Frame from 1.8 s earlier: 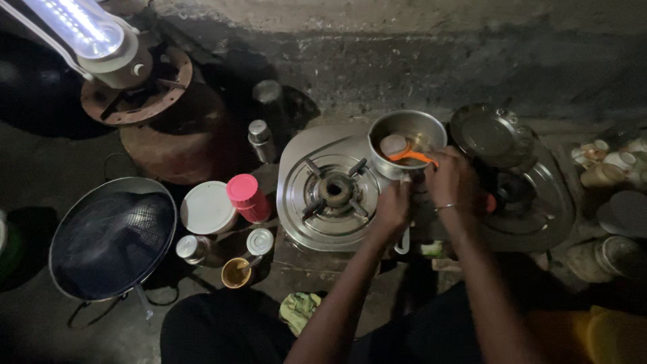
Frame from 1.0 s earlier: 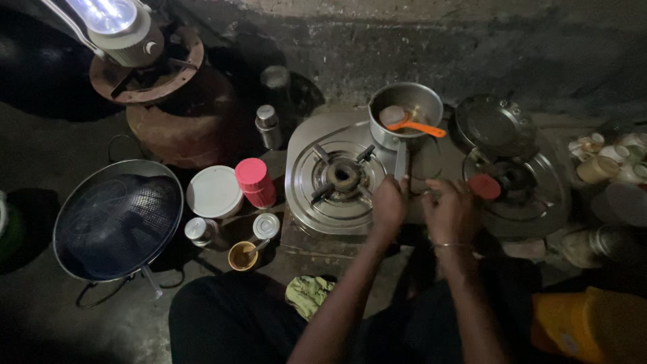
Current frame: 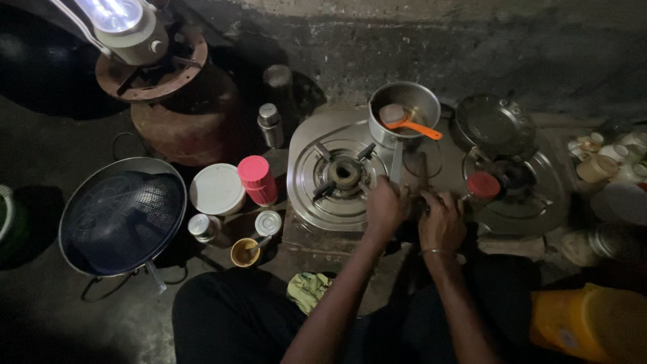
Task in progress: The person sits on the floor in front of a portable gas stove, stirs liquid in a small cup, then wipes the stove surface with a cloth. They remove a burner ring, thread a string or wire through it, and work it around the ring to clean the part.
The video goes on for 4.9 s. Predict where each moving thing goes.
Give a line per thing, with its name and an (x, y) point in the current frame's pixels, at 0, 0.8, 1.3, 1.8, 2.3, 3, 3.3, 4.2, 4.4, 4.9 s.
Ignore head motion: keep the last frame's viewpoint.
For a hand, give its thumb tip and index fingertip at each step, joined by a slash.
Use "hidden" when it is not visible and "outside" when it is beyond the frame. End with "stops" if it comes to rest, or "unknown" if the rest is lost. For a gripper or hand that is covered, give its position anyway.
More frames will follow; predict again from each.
round metal burner ring: (344, 173) (344, 173) (344, 173) (344, 173) (344, 173) (346, 173) (347, 172) (308, 226) (307, 247) (319, 259)
left hand: (407, 186)/(389, 183) (373, 248)/(367, 236) (330, 293)/(331, 292) (320, 313)/(322, 312) (291, 292)/(296, 288) (286, 266)/(291, 266) (285, 266)/(291, 267) (279, 252)/(295, 234) (287, 255)/(302, 240) (302, 268)/(314, 252)
right hand: (430, 213)/(425, 195) (387, 207)/(403, 194) (414, 209)/(429, 195) (421, 211)/(445, 200) (289, 254)/(297, 253) (342, 187)/(343, 177) (341, 194)/(344, 165) (303, 259)/(300, 214) (303, 267)/(296, 225) (338, 244)/(333, 240)

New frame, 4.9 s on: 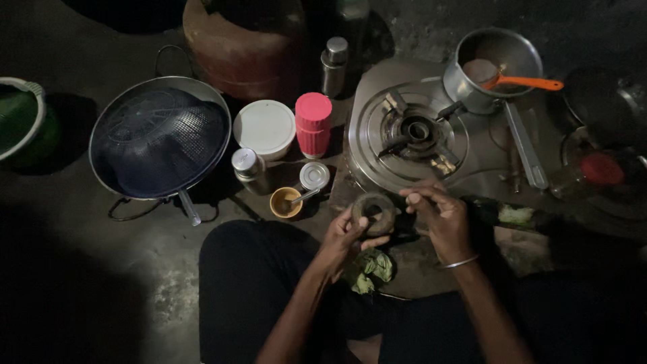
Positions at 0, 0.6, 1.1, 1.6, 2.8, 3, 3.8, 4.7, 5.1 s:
thin short wire: hidden (419, 182) (425, 186) hidden (398, 196) hidden hidden (400, 199) (402, 198)
right hand: (412, 196)/(404, 192) (419, 196)/(419, 171) (427, 186)/(436, 175) (415, 189)/(422, 176) (405, 194)/(408, 185) (402, 196)/(404, 188) stops

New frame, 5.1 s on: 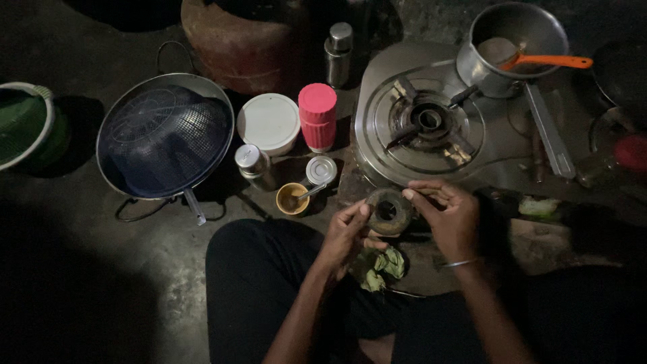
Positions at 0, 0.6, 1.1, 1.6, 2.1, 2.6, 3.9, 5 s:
thin short wire: (407, 192) (409, 191) (412, 195) hidden hidden hidden (429, 196) hidden
right hand: (412, 193)/(414, 184) (419, 188)/(423, 180) (420, 193)/(425, 184) (410, 199)/(413, 190) (415, 195)/(418, 188) (414, 196)/(418, 188) (450, 184)/(452, 177) (421, 197)/(423, 189)

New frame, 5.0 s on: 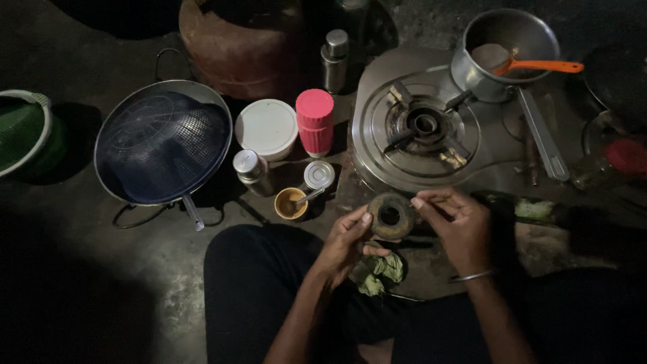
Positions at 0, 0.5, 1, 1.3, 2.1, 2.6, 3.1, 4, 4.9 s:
right hand: (419, 201)/(421, 194) (417, 202)/(420, 196) (418, 201)/(421, 194) (421, 200)/(424, 194) (435, 193)/(438, 188) (434, 194)/(436, 189) (419, 203)/(419, 196) (422, 201)/(424, 193) (428, 198)/(430, 192)

